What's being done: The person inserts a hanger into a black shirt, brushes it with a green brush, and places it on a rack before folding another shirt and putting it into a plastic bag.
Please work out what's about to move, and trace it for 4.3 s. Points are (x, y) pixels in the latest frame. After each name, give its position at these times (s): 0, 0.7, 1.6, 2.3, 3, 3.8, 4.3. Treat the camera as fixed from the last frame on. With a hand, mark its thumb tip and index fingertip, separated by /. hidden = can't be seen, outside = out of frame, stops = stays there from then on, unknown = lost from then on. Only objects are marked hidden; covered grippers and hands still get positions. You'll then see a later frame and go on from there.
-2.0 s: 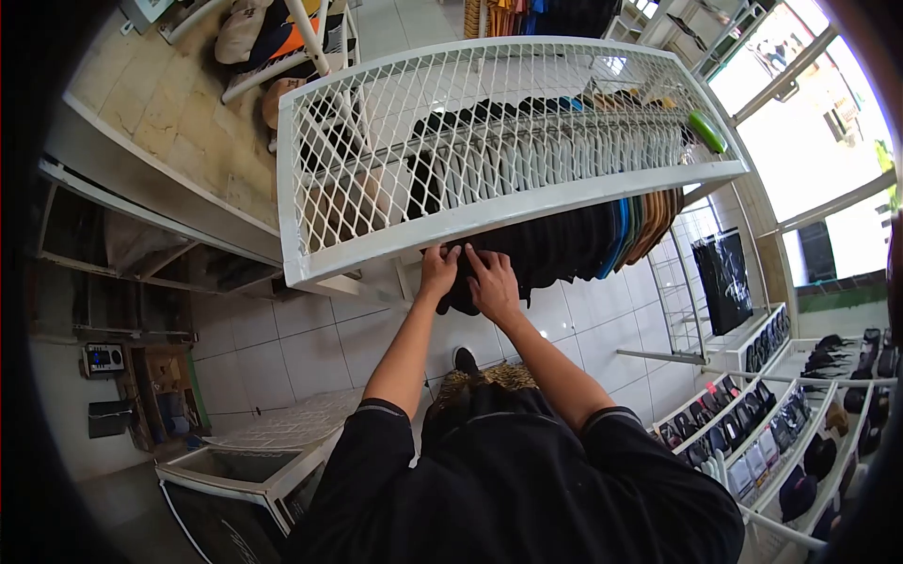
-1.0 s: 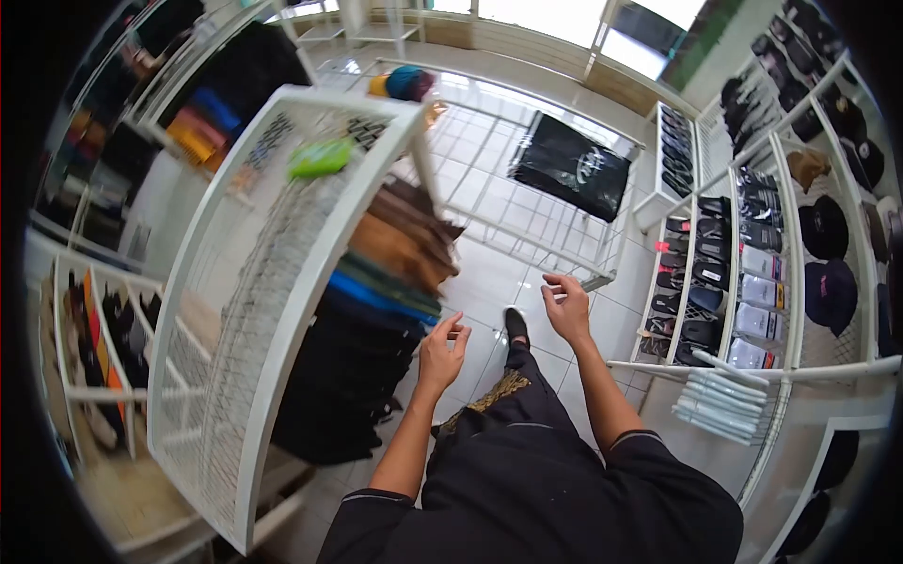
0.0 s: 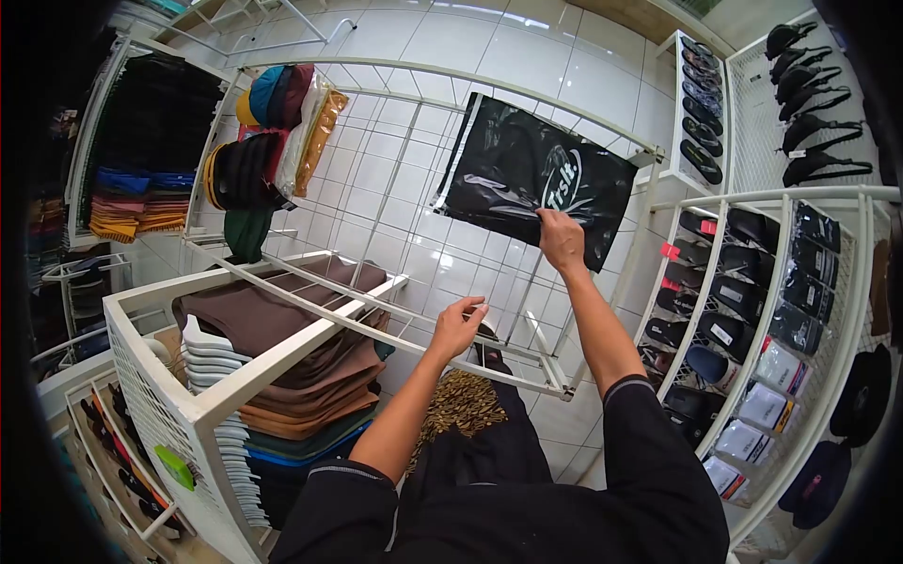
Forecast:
black plastic bag with Trslt logo: (536, 180) (389, 276) (242, 528) (209, 522) (217, 535) (217, 529) (218, 527)
left hand: (484, 307)/(480, 296) (412, 328)/(412, 315) (233, 554)/(223, 544) outside outside outside outside
right hand: (542, 224)/(538, 212) (490, 315)/(507, 283) (222, 534)/(209, 521) (229, 541)/(211, 525) (212, 525)/(195, 511) (217, 527)/(197, 506) (188, 505)/(173, 491)

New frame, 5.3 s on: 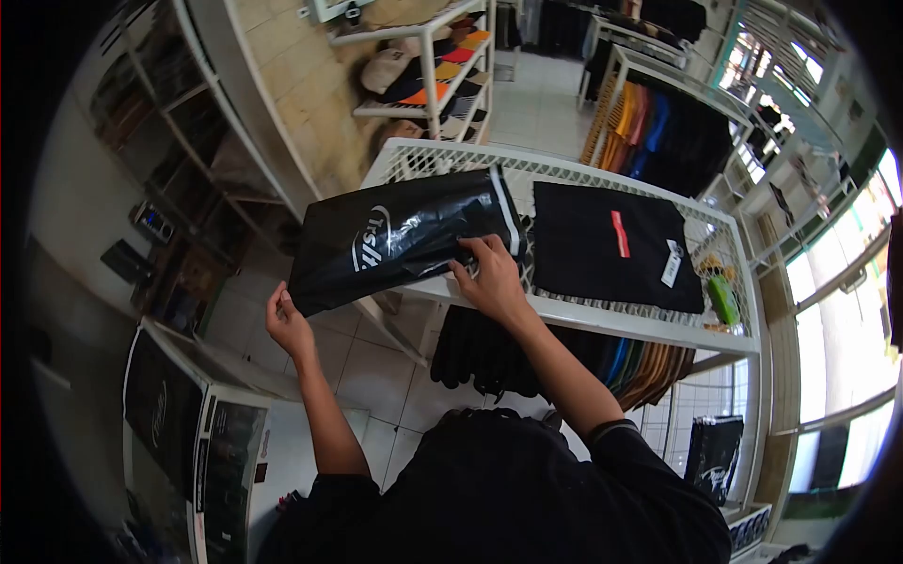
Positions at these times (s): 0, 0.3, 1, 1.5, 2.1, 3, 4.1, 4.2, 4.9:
black plastic bag with Trslt logo: (402, 237) (382, 238) (459, 236) (522, 261) (504, 284) (137, 353) (164, 415) stops
left hand: (282, 290)/(283, 283) (352, 328)/(344, 314) (408, 326)/(414, 328) (471, 305)/(464, 301) (441, 287)/(448, 289) (95, 374)/(92, 362) (160, 460)/(161, 467) (161, 460)/(161, 468) (177, 467)/(165, 462)
right hand: (456, 264)/(465, 243) (434, 273)/(457, 245) (542, 219)/(562, 194) (586, 237)/(610, 216) (564, 235)/(576, 243) (132, 272)/(143, 278) (168, 367)/(171, 346) (173, 374)/(175, 352) (190, 404)/(180, 381)

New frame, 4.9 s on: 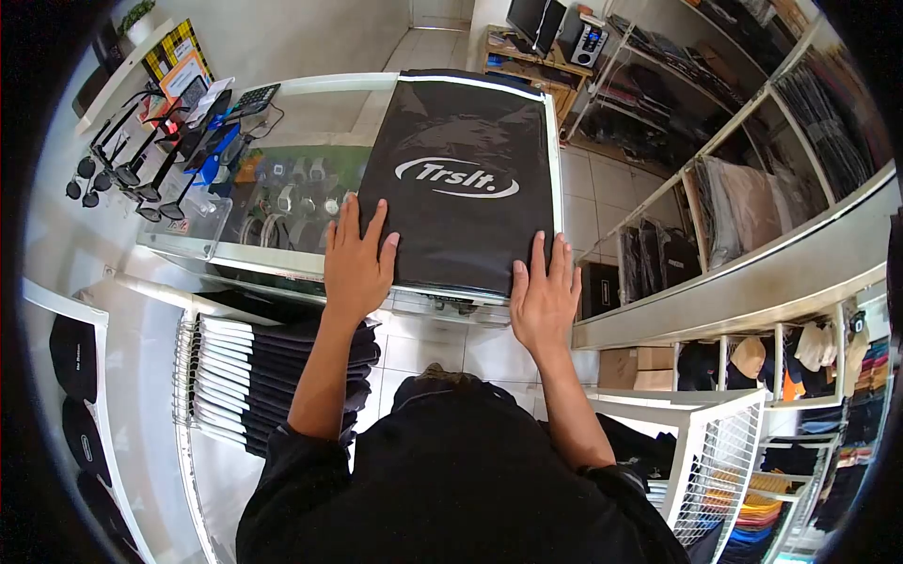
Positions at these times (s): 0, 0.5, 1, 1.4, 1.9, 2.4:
left hand: (391, 237)/(383, 203) (513, 332)/(521, 297) (655, 515)/(673, 505) outside outside (707, 556)/(716, 542)
right hand: (515, 264)/(539, 234) (602, 357)/(632, 338) (669, 535)/(682, 536) outside outside outside

